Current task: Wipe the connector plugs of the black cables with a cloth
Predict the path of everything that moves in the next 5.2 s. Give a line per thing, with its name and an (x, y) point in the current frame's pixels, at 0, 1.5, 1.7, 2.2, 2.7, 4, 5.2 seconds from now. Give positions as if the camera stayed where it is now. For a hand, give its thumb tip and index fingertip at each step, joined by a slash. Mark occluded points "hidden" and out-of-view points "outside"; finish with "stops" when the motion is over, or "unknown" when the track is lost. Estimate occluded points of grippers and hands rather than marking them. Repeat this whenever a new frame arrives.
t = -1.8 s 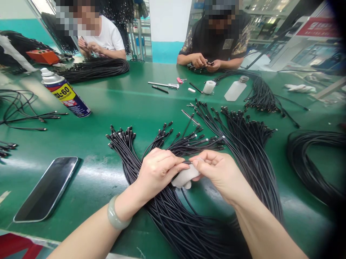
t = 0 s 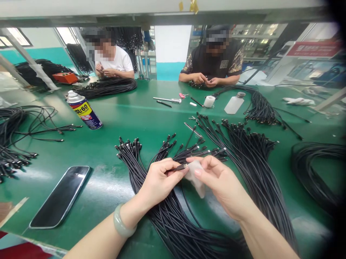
white cloth: (195, 177) (197, 194) (200, 192) (201, 191) (197, 189) (199, 194) (201, 195)
black cable with connector plug: (182, 167) (191, 176) (192, 177) (193, 177) (194, 179) (195, 180) (195, 185)
left hand: (187, 169)/(185, 177) (193, 179)/(193, 174) (193, 181)/(190, 178) (193, 181)/(189, 181) (194, 185)/(190, 184) (192, 181)/(191, 184) (191, 188)/(192, 188)
right hand: (195, 168)/(201, 170) (199, 175)/(199, 184) (204, 180)/(200, 185) (199, 175)/(199, 181) (197, 182)/(203, 186) (198, 179)/(206, 184) (198, 185)/(207, 187)

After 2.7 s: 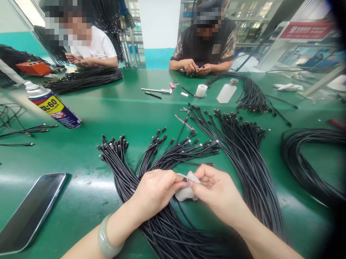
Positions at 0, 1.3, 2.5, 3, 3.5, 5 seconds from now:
white cloth: (187, 190) (189, 196) (191, 197) (190, 197) (190, 199) (191, 189)
right hand: (187, 183)/(194, 186) (188, 180)/(197, 184) (188, 187)/(198, 187) (191, 190)/(198, 188) (192, 191)/(199, 189) (190, 174)/(191, 172)

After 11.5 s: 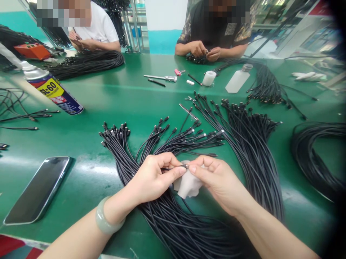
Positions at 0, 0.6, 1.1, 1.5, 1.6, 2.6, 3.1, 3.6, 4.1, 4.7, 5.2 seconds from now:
white cloth: (188, 183) (189, 181) (189, 166) (190, 170) (188, 169) (183, 173) (192, 170) (192, 169) (191, 170) (192, 173) (189, 174)
black cable with connector plug: (183, 166) (184, 166) (181, 164) (178, 167) (178, 167) (179, 160) (183, 163) (182, 164) (183, 169) stops
left hand: (186, 170)/(181, 174) (183, 170)/(181, 172) (180, 167)/(179, 170) (180, 168)/(180, 171) (180, 168)/(180, 170) (180, 164)/(179, 163) (183, 168)/(184, 166) (182, 168)/(182, 167) (184, 172)/(183, 173) stops
right hand: (189, 165)/(192, 171) (191, 161)/(193, 169) (191, 160)/(195, 159) (198, 156)/(192, 154) (195, 160)/(192, 154) (197, 154)/(188, 160) (200, 161)/(195, 156) (188, 166)/(186, 162) (188, 169)/(195, 174) (189, 174)/(196, 176) (188, 173)/(198, 175)

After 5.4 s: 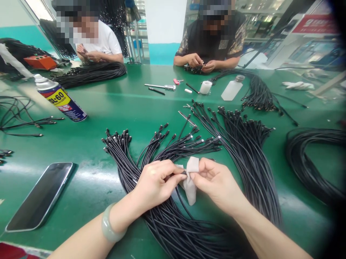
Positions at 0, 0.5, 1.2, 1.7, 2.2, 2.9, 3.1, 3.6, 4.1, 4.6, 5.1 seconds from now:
white cloth: (190, 179) (189, 180) (191, 182) (190, 184) (190, 184) (191, 185) (190, 185) (189, 187) (192, 184) (214, 173) (212, 173)
black cable with connector plug: (184, 173) (184, 175) (185, 172) (183, 170) (181, 170) (182, 166) (181, 165) (181, 166) (183, 161) (178, 159) (175, 157)
left hand: (184, 175)/(183, 178) (184, 177)/(184, 180) (184, 175)/(185, 177) (184, 173)/(182, 173) (184, 173)/(182, 173) (183, 170)/(183, 173) (183, 168)/(183, 171) (183, 169)/(182, 171) (181, 165)/(181, 163) (181, 164)/(178, 160) (179, 160)/(172, 164)
right hand: (188, 175)/(197, 178) (188, 177)/(197, 180) (188, 173)/(198, 176) (192, 169)/(191, 168) (189, 168)/(194, 177) (189, 160)/(190, 174) (188, 158)/(188, 172) (189, 161)/(186, 172) (197, 153)/(188, 164) (225, 149)/(213, 162) (223, 150)/(215, 164)

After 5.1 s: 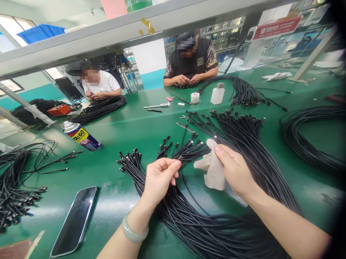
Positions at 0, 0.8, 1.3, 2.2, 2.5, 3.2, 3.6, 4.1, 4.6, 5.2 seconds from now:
white cloth: (212, 167) (209, 169) (208, 170) (207, 172) (207, 172) (210, 175) (221, 184) hidden hidden hidden
black cable with connector plug: (179, 160) (182, 164) (177, 159) (159, 149) (160, 148) (143, 142) (148, 143) (154, 150) (154, 150) (171, 155)
left hand: (182, 161)/(179, 167) (186, 167)/(183, 166) (181, 161)/(178, 163) (160, 149)/(161, 160) (160, 149)/(162, 159) (151, 153)/(152, 152) (152, 155)/(156, 153) (156, 169)/(157, 164) (156, 171)/(155, 165) (167, 162)/(169, 156)
right hand: (214, 146)/(213, 159) (207, 150)/(208, 164) (206, 151)/(206, 164) (205, 153)/(206, 164) (205, 153)/(207, 165) (208, 152)/(209, 163) (198, 153)/(216, 161) (165, 143)/(156, 139) (169, 148)/(155, 136) (178, 160)/(176, 154)

